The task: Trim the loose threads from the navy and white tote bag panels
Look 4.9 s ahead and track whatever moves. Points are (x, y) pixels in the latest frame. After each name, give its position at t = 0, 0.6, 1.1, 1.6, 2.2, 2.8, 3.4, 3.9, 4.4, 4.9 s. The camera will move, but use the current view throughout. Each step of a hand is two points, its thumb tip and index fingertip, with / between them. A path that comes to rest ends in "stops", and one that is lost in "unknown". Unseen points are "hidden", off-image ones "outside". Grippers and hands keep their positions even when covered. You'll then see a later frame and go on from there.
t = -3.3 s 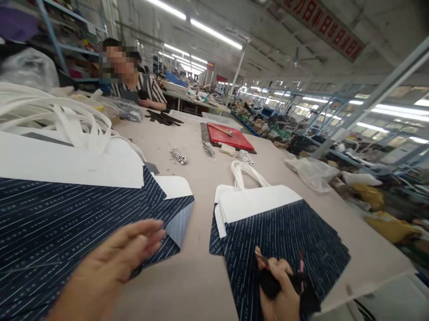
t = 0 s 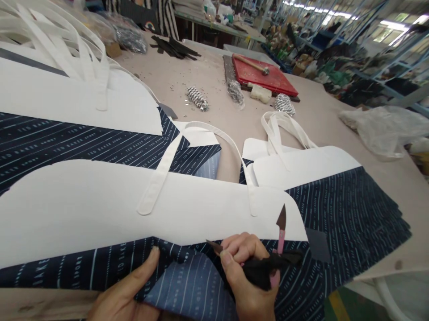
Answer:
pink thread snips bunched with black fabric: (267, 265) (264, 271) (270, 266) (266, 266) (266, 261) (271, 264) (273, 266) (310, 266) (344, 266) (350, 264)
navy and white tote bag panel: (178, 254) (178, 262) (177, 255) (179, 255) (177, 255) (177, 254) (178, 252) (145, 236) (48, 187) (48, 187)
navy and white tote bag panel: (339, 201) (339, 201) (339, 201) (339, 201) (339, 201) (339, 201) (339, 201) (339, 201) (339, 201) (341, 210)
left hand: (160, 250)/(165, 235) (162, 252)/(162, 238) (153, 245)/(163, 233) unknown
right hand: (227, 250)/(238, 274) (219, 254)/(229, 278) (229, 250)/(241, 274) (227, 251)/(237, 278) (227, 251)/(240, 273) (232, 249)/(242, 271) (234, 253)/(243, 278) unknown

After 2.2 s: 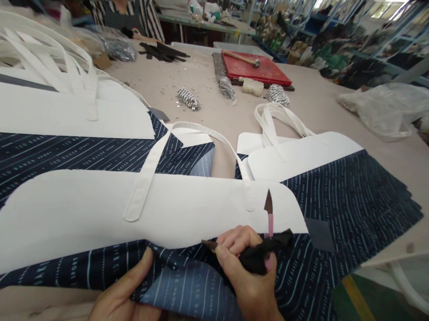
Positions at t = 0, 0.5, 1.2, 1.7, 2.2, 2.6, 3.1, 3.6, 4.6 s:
pink thread snips bunched with black fabric: (261, 253) (266, 256) (269, 258) (307, 255) (344, 253) (351, 250) (330, 262) (297, 281) (251, 229)
navy and white tote bag panel: (174, 254) (175, 254) (176, 252) (135, 238) (15, 197) stops
navy and white tote bag panel: (339, 187) (339, 187) (339, 187) (339, 187) (339, 187) (360, 200) hidden (155, 260) (160, 232)

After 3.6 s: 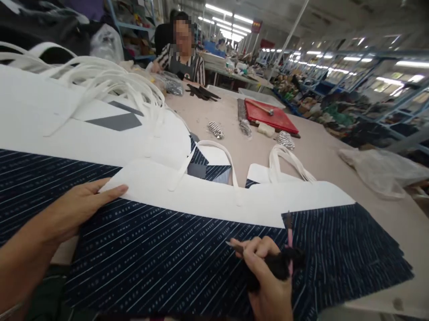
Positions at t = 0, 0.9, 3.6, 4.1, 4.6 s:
pink thread snips bunched with black fabric: (280, 262) (253, 230) hidden hidden (333, 268)
navy and white tote bag panel: (188, 234) (196, 214) (189, 201) (156, 177) (109, 144)
left hand: (130, 191)/(130, 182) (183, 206)/(178, 197) (137, 178)/(145, 176) unknown
right hand: (251, 249)/(260, 264) (226, 221)/(231, 234) unknown

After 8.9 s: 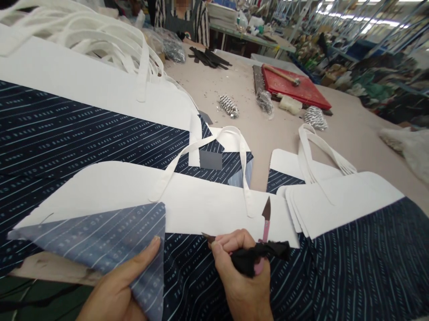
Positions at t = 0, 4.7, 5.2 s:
pink thread snips bunched with black fabric: (256, 255) hidden (293, 263)
navy and white tote bag panel: (178, 243) (93, 119) (93, 119)
navy and white tote bag panel: (365, 236) hidden (194, 252)

